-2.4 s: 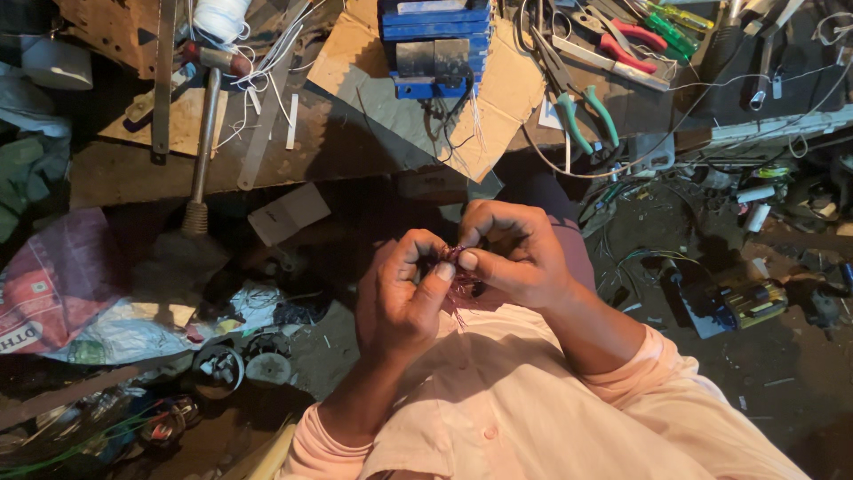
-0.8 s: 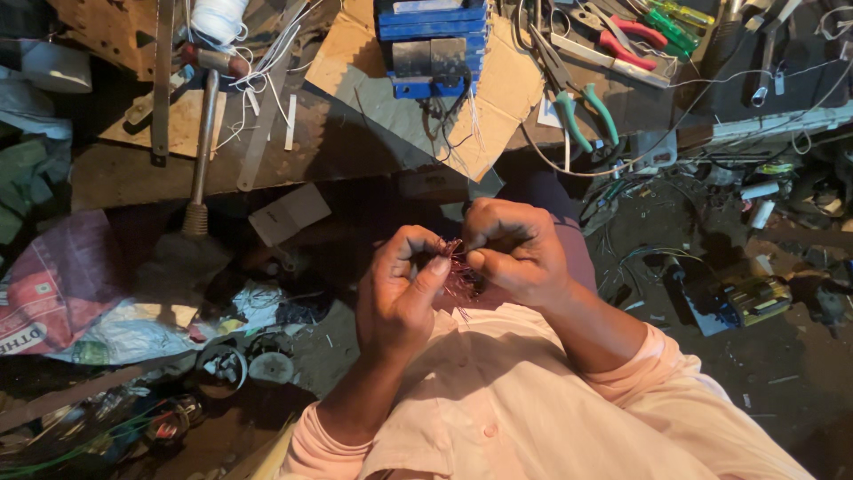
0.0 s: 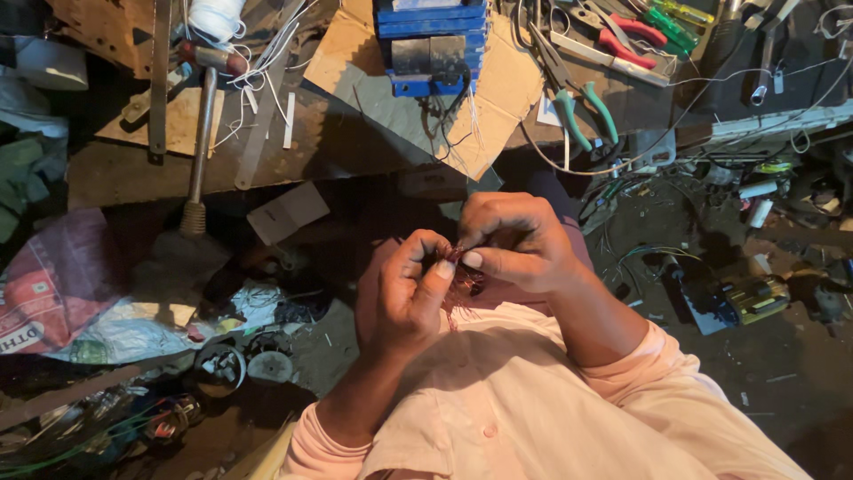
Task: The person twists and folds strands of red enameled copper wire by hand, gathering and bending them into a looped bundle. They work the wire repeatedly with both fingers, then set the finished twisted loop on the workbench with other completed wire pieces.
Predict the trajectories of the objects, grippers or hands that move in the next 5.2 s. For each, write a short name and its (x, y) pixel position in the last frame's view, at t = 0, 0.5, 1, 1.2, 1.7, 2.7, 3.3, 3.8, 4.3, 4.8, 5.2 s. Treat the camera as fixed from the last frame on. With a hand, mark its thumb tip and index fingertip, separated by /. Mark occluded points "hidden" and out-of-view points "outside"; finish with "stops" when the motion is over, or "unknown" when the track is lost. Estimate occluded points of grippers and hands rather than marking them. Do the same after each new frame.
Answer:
bundle of red enameled copper wire: (460, 277) (445, 280) (441, 282) (444, 283) (444, 283) (443, 283) (442, 283) (447, 282) (461, 279) stops
left hand: (448, 261)/(452, 260) (432, 261)/(441, 259) (428, 265)/(435, 262) (433, 266)/(442, 265) (430, 265)/(439, 260) (428, 267)/(437, 261) (428, 268)/(437, 262) (432, 264)/(441, 263) (451, 266)/(449, 265) (456, 266)/(451, 267) (448, 263)/(448, 262)
right hand: (470, 259)/(474, 252) (465, 262)/(473, 255) (476, 267)/(469, 251) (476, 269)/(462, 235) (480, 260)/(468, 236) (487, 271)/(472, 244) (491, 278)/(469, 252) (488, 277)/(473, 235) (479, 259)/(472, 233) (475, 262)/(488, 233) (479, 251)/(490, 227)

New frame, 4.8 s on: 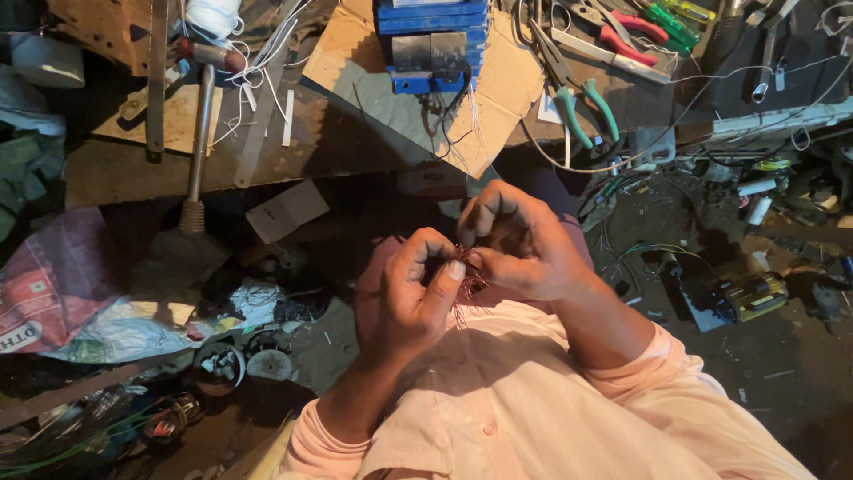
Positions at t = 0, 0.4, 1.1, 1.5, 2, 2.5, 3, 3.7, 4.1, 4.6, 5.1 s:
bundle of red enameled copper wire: (467, 280) (465, 275) (459, 279) (462, 280) (446, 280) stops
left hand: (457, 264)/(452, 265) (449, 261)/(449, 261) (445, 262)/(441, 261) (450, 264)/(450, 267) (430, 267)/(437, 264) stops
right hand: (476, 260)/(489, 231) (480, 250)/(491, 225) (495, 254)/(487, 242) (471, 257)/(477, 252) (480, 261)/(472, 245) (478, 276)/(462, 253) (485, 272)/(463, 239) (486, 269)/(471, 244) (500, 271)/(460, 243) (482, 266)/(453, 242) (486, 272)/(460, 254)

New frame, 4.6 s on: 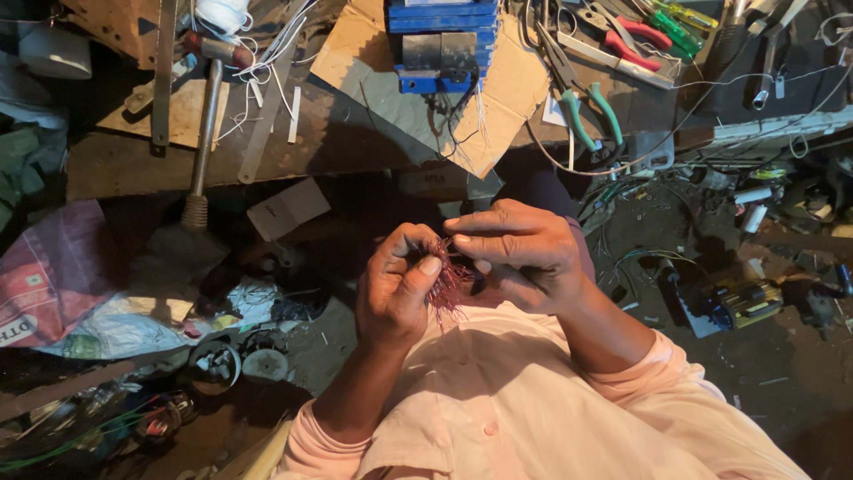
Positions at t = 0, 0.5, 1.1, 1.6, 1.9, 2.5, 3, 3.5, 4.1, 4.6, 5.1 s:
right hand: (486, 265)/(459, 240) (490, 271)/(465, 252) (487, 272)/(466, 240) (487, 275)/(462, 238) (492, 270)/(465, 244) (488, 278)/(464, 240) (486, 276)/(468, 248) (488, 274)/(465, 241) (483, 276)/(472, 255) (486, 280)/(480, 260) (487, 278)/(483, 261)

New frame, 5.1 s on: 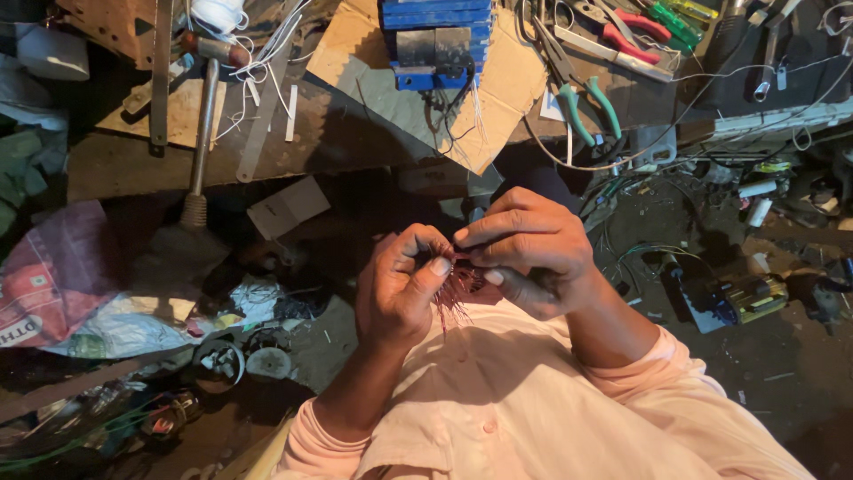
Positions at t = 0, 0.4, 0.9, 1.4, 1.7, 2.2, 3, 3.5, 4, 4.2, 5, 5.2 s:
left hand: (443, 263)/(447, 262) (444, 265)/(450, 261) (447, 265)/(453, 262) (455, 267)/(450, 268) (455, 264)/(452, 266) (444, 249)/(442, 252) (453, 263)/(444, 264) stops
right hand: (484, 274)/(480, 258) (495, 261)/(482, 233) (481, 273)/(482, 249) (476, 275)/(480, 242) (479, 266)/(483, 244) (488, 278)/(480, 253) (476, 264)/(481, 254) (476, 263)/(485, 255) (474, 262)/(477, 252) (475, 259)/(480, 254) stops

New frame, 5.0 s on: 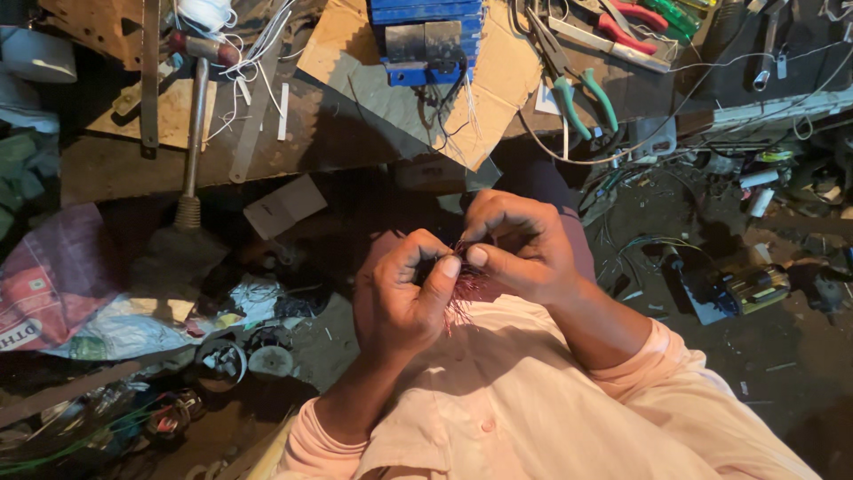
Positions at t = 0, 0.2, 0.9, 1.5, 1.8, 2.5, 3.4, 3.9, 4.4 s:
right hand: (475, 254)/(475, 245) (474, 255)/(480, 250) (478, 251)/(483, 250) (484, 271)/(471, 247) (483, 271)/(469, 241) (485, 268)/(470, 252) (488, 282)/(477, 242) (488, 283)/(481, 255) (469, 285)/(463, 249)

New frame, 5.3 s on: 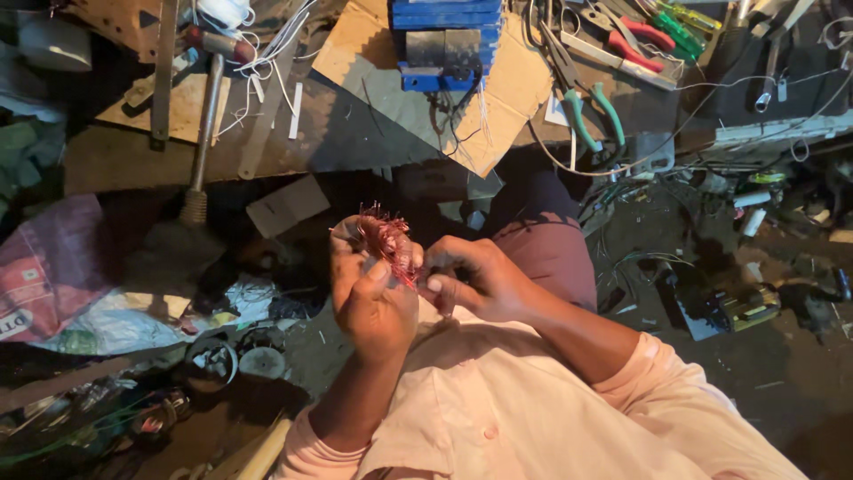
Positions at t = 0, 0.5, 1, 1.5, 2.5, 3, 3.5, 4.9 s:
bundle of red enameled copper wire: (392, 249) (378, 265) (386, 286) (413, 234) (381, 236) (377, 217) (509, 80) hidden
left hand: (379, 270)/(368, 228) (389, 291)/(412, 224) (352, 264)/(346, 256) (406, 250)/(400, 222) (398, 247)/(393, 225) (396, 224)/(380, 226) (414, 197)/(391, 171) (374, 79)/(354, 86)
right hand: (431, 283)/(430, 276) (441, 274)/(436, 275) (422, 289)/(428, 306) (453, 245)/(452, 258) (451, 280)/(446, 291) (446, 274)/(446, 246) (518, 187)/(517, 178) (573, 50)/(583, 42)

